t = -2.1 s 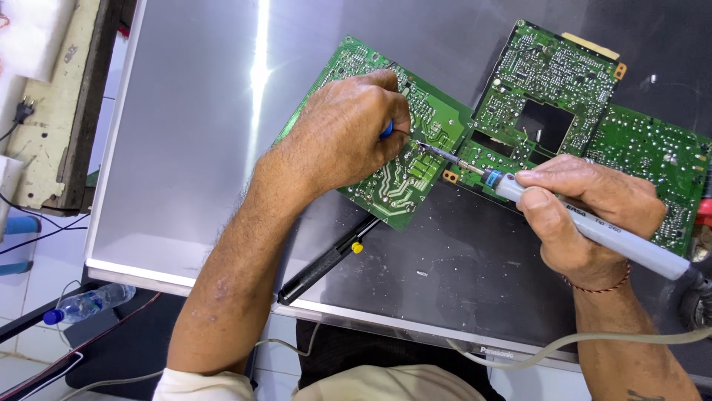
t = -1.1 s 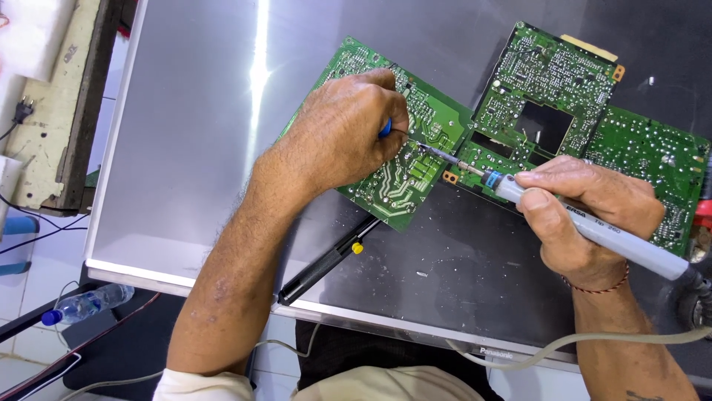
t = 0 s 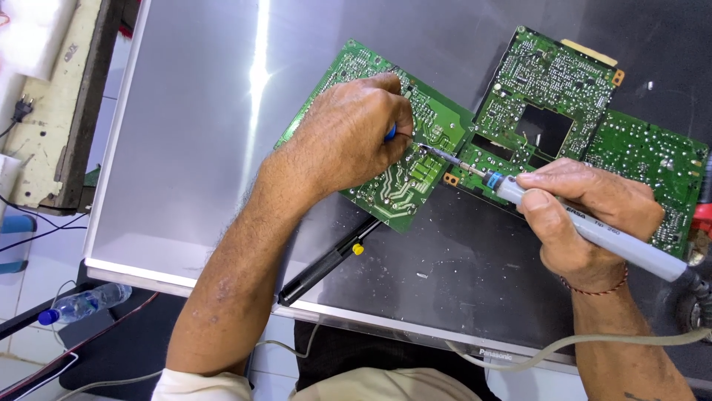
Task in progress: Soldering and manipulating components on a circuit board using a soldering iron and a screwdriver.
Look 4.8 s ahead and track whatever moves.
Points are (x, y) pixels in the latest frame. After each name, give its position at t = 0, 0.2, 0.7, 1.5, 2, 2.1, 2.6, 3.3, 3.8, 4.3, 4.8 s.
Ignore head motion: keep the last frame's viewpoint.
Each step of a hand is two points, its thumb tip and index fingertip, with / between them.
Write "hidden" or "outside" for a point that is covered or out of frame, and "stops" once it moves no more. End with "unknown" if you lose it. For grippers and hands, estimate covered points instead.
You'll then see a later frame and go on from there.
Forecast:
left hand: (396, 138)/(404, 140) (395, 137)/(402, 141) (393, 135)/(400, 143) (394, 136)/(400, 146) (385, 136)/(390, 151) (386, 136)/(391, 151) (386, 137)/(393, 145) (390, 137)/(398, 143) stops

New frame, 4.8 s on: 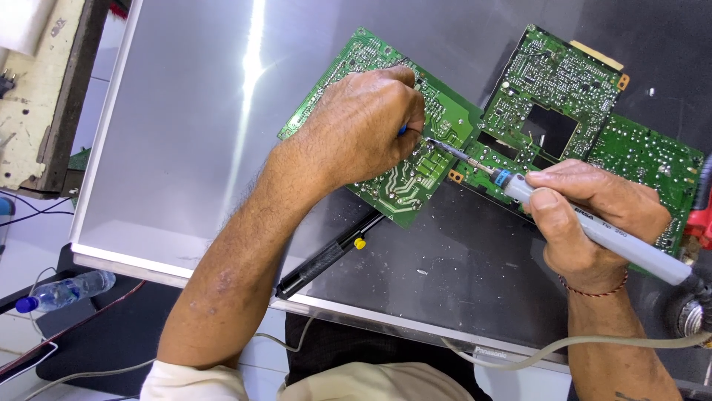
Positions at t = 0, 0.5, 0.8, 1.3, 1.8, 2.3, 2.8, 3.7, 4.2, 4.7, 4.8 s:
grey-blue soldering iron: (560, 211) (560, 214) (560, 212) (559, 214) (555, 218) (558, 218) (559, 216) (618, 180) (612, 191) (620, 193) (616, 205)
blue solder wire spool: (402, 130) (404, 129) (403, 130) (399, 124) (398, 125) (392, 112) (377, 83) outside (293, 69) (368, 179) (388, 208)
left hand: (398, 130)/(408, 140) (401, 134)/(412, 140) (402, 136)/(411, 137) (392, 131)/(403, 137) (390, 132)/(397, 139) (391, 118)/(401, 124) (387, 94)/(396, 96) outside outside unknown
right hand: (542, 188)/(535, 176) (540, 191)/(537, 181) (542, 190)/(538, 179) (540, 191)/(538, 179) (532, 193)/(530, 183) (535, 192)/(534, 179) (537, 189)/(534, 177) (615, 159)/(601, 143) (607, 166)/(598, 141) (621, 191)/(604, 145) (608, 208)/(599, 150)

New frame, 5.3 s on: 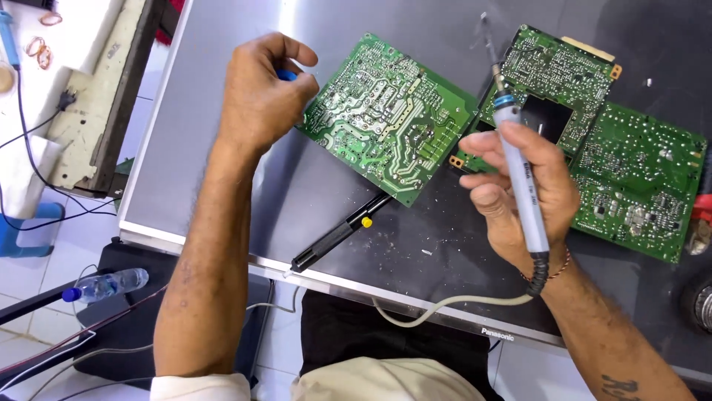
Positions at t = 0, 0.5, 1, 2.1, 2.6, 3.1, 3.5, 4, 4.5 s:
grey-blue soldering iron: (516, 154) (496, 156) (510, 150) (578, 89) (501, 146) (533, 125) (503, 144) (504, 144) (514, 135)
blue solder wire spool: (287, 76) (284, 100) (279, 152) (364, 100) (403, 133) (391, 131) (396, 125) (399, 128) (391, 139)
left hand: (301, 85)/(316, 69) (302, 106)/(315, 87) (294, 150)/(309, 133) (401, 123)/(383, 110) (442, 162)/(425, 146) (430, 159)/(426, 155) (438, 140)/(431, 142) (444, 161)/(434, 150) (420, 155)/(426, 162)
right hand: (479, 188)/(505, 131) (464, 184)/(484, 129) (479, 162)/(494, 119) (578, 98)/(569, 59) (449, 157)/(474, 129) (490, 134)/(514, 115) (451, 163)/(482, 131) (458, 152)/(485, 132) (473, 137)/(497, 120)

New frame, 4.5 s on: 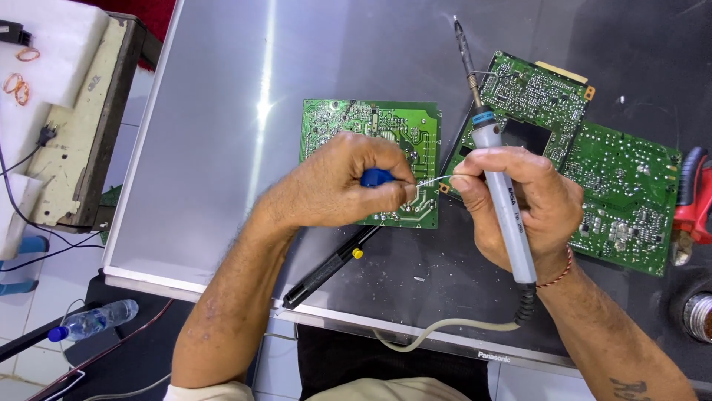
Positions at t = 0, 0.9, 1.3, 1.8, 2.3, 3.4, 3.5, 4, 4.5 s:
grey-blue soldering iron: (497, 173) (557, 157) (548, 154) (538, 151) (535, 154) (527, 167) stops
blue solder wire spool: (377, 178) (336, 143) (342, 146) (345, 149) (346, 150) stops
left hand: (407, 193)/(413, 199) (348, 156)/(351, 166) (351, 158)/(351, 164) (351, 158)/(353, 165) stops
right hand: (457, 174)/(480, 158) (543, 142)/(529, 136) (538, 129)/(523, 139) (523, 128)/(508, 132) (517, 132)/(504, 134) (507, 149)/(500, 145) stops

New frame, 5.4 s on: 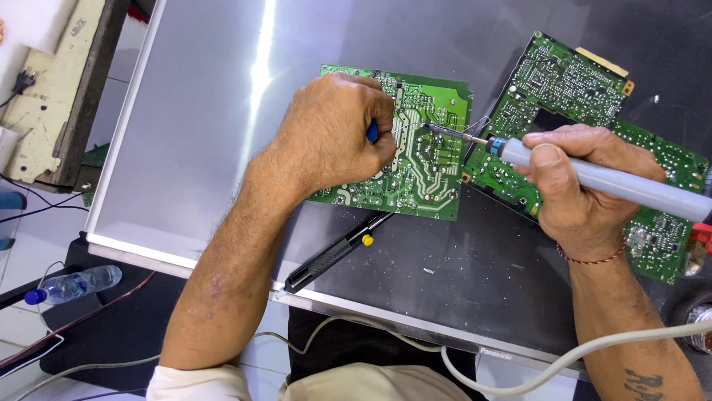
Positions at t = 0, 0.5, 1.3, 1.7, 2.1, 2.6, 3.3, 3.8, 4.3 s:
grey-blue soldering iron: (566, 167) (566, 167) (571, 168) (601, 150) (599, 145) (595, 148) (572, 155) stops
blue solder wire spool: (373, 131) (373, 131) (374, 129) (374, 123) (378, 122) (365, 95) (372, 115) stops
left hand: (377, 136)/(378, 145) (378, 137)/(379, 144) (378, 132)/(380, 141) (380, 127)/(381, 133) (386, 122)/(390, 129) (376, 116)/(374, 128) (377, 128)/(377, 140) stops
right hand: (542, 142)/(534, 142) (541, 142)/(534, 143) (553, 143)/(544, 139) (595, 121)/(579, 131) (588, 116)/(569, 121) (582, 120)/(564, 124) (557, 127)/(540, 127) stops

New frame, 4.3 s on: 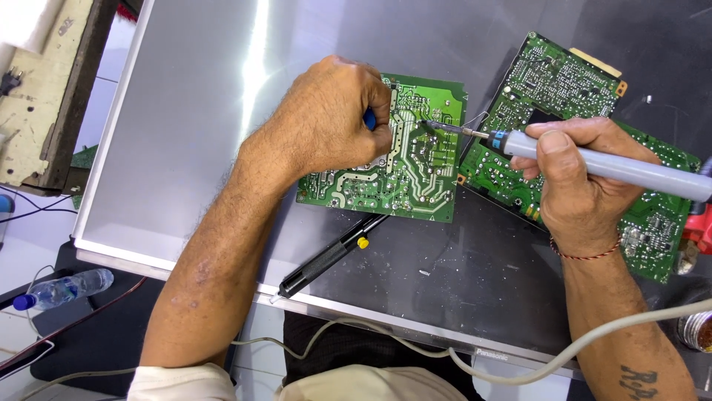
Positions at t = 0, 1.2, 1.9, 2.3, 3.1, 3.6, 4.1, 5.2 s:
grey-blue soldering iron: (568, 156) (580, 152) (582, 153) (589, 152) (593, 152) (598, 157) (587, 174) (578, 181)
blue solder wire spool: (369, 118) (372, 114) (376, 117) (373, 112) (378, 114) (371, 120) (372, 127) (381, 135)
left hand: (373, 130)/(366, 142) (377, 123)/(374, 135) (382, 127)/(379, 136) (380, 119)/(380, 129) (386, 121)/(386, 131) (377, 131)/(377, 141) (378, 139)/(375, 149) (383, 147)/(383, 156)
right hand: (552, 129)/(536, 128) (569, 125)/(549, 127) (572, 125)/(554, 126) (579, 125)/(561, 123) (583, 122)/(565, 125) (596, 131)/(579, 138) (583, 149)/(568, 152) (568, 156)/(556, 152)

